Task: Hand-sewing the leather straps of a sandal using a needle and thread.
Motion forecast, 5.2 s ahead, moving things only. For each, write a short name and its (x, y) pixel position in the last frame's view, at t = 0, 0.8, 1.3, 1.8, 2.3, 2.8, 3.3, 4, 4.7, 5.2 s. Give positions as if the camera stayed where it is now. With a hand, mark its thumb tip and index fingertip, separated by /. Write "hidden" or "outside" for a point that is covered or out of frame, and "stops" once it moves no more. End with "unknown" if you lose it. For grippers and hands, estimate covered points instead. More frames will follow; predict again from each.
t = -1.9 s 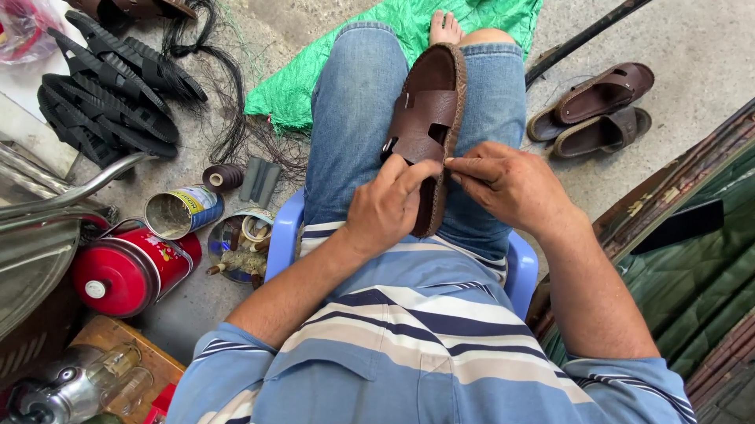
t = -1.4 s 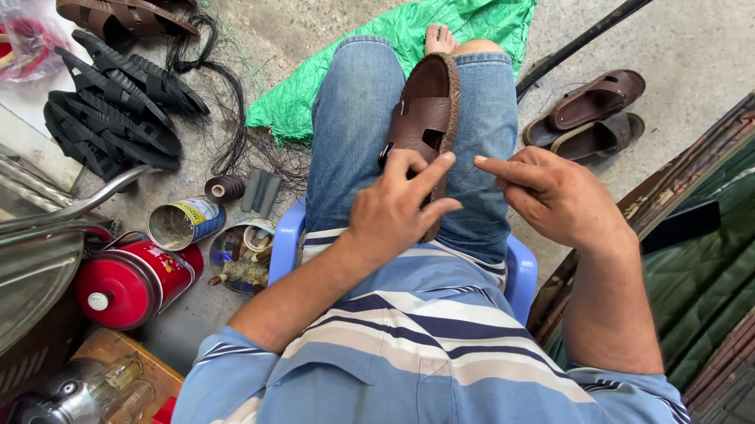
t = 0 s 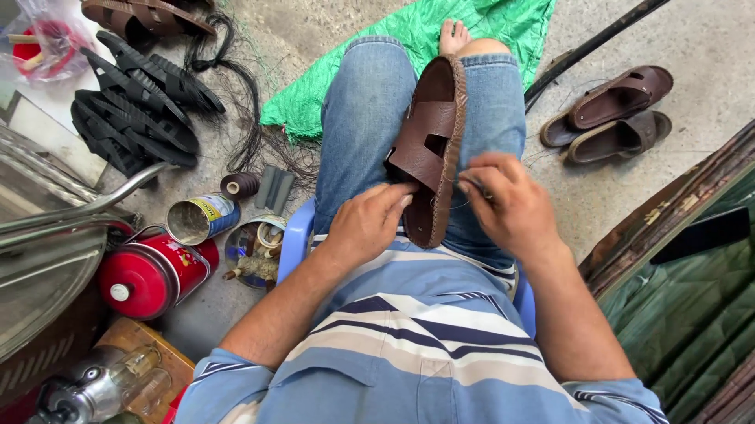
brass-handled sewing awl: (474, 185) (486, 188) (457, 179) (451, 177) (452, 177) (452, 177) (450, 179) (450, 176) (488, 177) (467, 204)
thin sewing thread: hidden (417, 197) (428, 188) (441, 179) (455, 167) hidden hidden hidden hidden (435, 199)
left hand: (408, 200)/(412, 192) (409, 201)/(421, 199) (361, 195)/(361, 169) (427, 194)/(419, 188) (425, 193)/(424, 190) (429, 191)/(429, 191) (428, 198)/(431, 193) (411, 187)/(398, 183) (431, 201)/(424, 163) (427, 199)/(428, 192)
right hand: (461, 186)/(461, 175) (458, 185)/(455, 176) (468, 191)/(457, 178) (469, 189)/(449, 178) (472, 190)/(450, 177) (477, 194)/(454, 178) (457, 192)/(448, 178) (450, 183)/(447, 175) (519, 195)/(477, 167) (446, 202)/(450, 202)

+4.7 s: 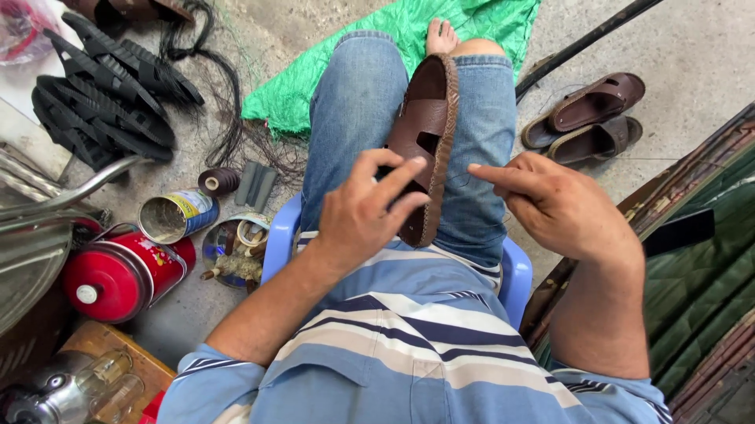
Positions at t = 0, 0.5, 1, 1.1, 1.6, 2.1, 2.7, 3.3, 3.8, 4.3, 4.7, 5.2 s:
brass-handled sewing awl: (481, 177) (460, 203) (496, 194) (634, 174) (484, 181) (484, 176) (481, 209) (454, 179) (448, 173) stops
thin sewing thread: hidden (428, 198) (421, 200) (419, 200) (412, 201) (412, 199) (412, 198) hidden hidden hidden hidden (405, 191)
left hand: (425, 200)/(419, 162) (421, 197)/(421, 191) (426, 206)/(429, 201) (425, 206)/(428, 201) (398, 195)/(398, 180) (399, 221)/(404, 207) (371, 206)/(383, 197) (413, 198)/(406, 179) (426, 185)/(416, 184) (434, 190)/(433, 185) (432, 187)/(433, 184) (369, 223)/(375, 215)
right hand: (511, 195)/(470, 166) (440, 201)/(443, 201) (482, 198)/(481, 199) (582, 186)/(581, 192) (485, 199)/(481, 176) (457, 171)/(456, 161) (457, 207)/(449, 194) (462, 193)/(454, 176) (465, 185)/(448, 170) (464, 189)/(449, 173) (451, 179)/(447, 170) (453, 178)/(449, 170)

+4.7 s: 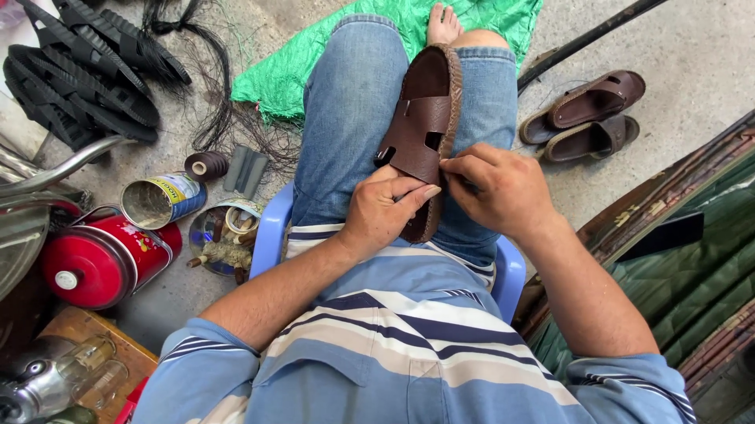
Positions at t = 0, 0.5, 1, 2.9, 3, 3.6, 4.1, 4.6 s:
brass-handled sewing awl: (447, 168) (448, 167) (448, 169) hidden (729, 176) (471, 168) (475, 172) (498, 150)
left hand: (430, 184)/(432, 181) (364, 221)/(371, 213) (403, 180)/(390, 177) (425, 217)/(426, 190) (419, 216)/(412, 181) (390, 262)/(399, 273) (407, 187)/(407, 177) (295, 184)/(305, 204)

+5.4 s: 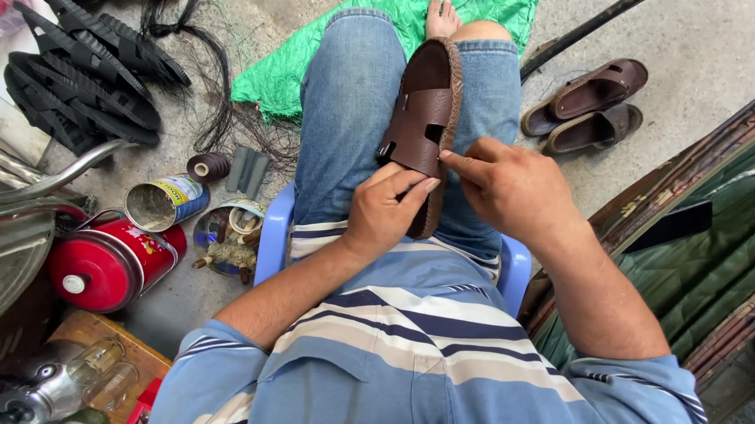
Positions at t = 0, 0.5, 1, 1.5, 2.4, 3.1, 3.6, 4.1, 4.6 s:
brass-handled sewing awl: (446, 159) (447, 163) (448, 160) (447, 160) (493, 165) (476, 161) (464, 169) (477, 164) (490, 158)
thin sewing thread: hidden (392, 211) (413, 178) (429, 174) (466, 164) (450, 156) hidden hidden hidden
left hand: (434, 181)/(431, 179) (367, 222)/(370, 212) (406, 186)/(406, 172) (416, 182)/(400, 190) (453, 187)/(451, 163) (441, 154)/(445, 151) (434, 195)/(436, 188) (412, 206)/(401, 184) (401, 267)/(419, 281)
right hand: (464, 177)/(446, 162) (457, 173)/(450, 159) (452, 171)/(445, 158) (456, 173)/(445, 159) (521, 178)/(478, 153) (444, 163)/(449, 153) (458, 176)/(459, 165) (747, 119)/(741, 99) (464, 155)/(465, 146)

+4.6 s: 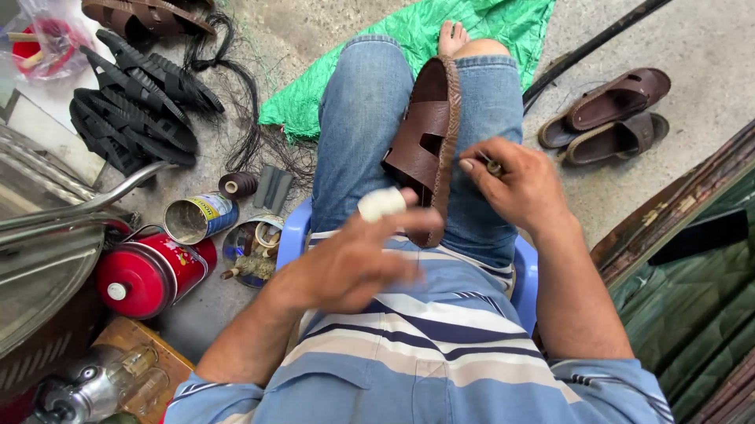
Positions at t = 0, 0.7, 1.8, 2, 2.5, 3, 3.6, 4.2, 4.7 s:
brass-handled sewing awl: (491, 165) (491, 177) (453, 167) (451, 166) (453, 165) (450, 163) (452, 165) (451, 166) (477, 163)
left hand: (399, 265)/(417, 279) (413, 198)/(412, 185) (424, 198)/(411, 176) (434, 187)/(425, 183) (441, 193)/(443, 183) (433, 192)/(436, 182) (402, 192)/(408, 185) (422, 186)/(407, 192) (402, 196)/(435, 158)
right hand: (466, 163)/(466, 154) (456, 166)/(456, 158) (468, 177)/(455, 163) (471, 178)/(451, 163) (475, 180)/(453, 165) (459, 171)/(459, 166) (456, 174)/(449, 163) (453, 172)/(448, 164) (502, 180)/(476, 158)

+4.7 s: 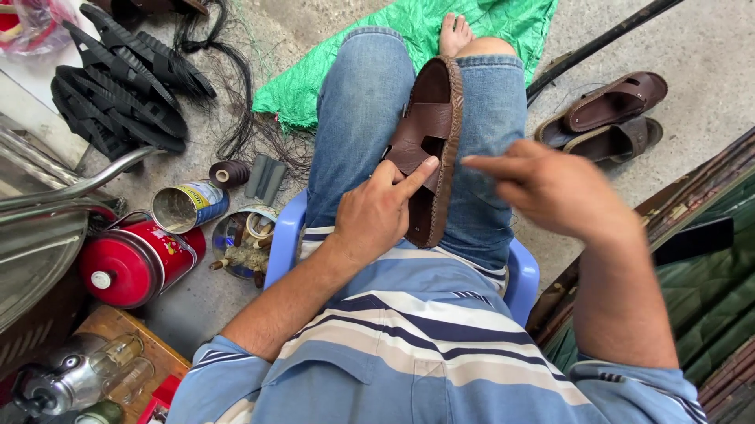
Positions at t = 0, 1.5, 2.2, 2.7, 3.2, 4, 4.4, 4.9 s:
brass-handled sewing awl: (477, 168) hidden (488, 175) (479, 179) (448, 175) (445, 166) stops
thin sewing thread: hidden hidden hidden (410, 197) hidden hidden hidden (398, 183)
left hand: (399, 197)/(434, 161) (402, 193)/(398, 180) (354, 201)/(389, 203) (404, 200)/(412, 188) (310, 189)/(308, 169) (432, 196)/(431, 181) (374, 209)/(381, 202) (388, 188)/(385, 176)
right hand: (501, 187)/(475, 163) (740, 147)/(740, 130) (462, 171)/(461, 166) (451, 172)/(448, 167) (467, 187)/(456, 172) (466, 186)/(443, 165) (453, 182)/(446, 172) (447, 175)/(442, 165)

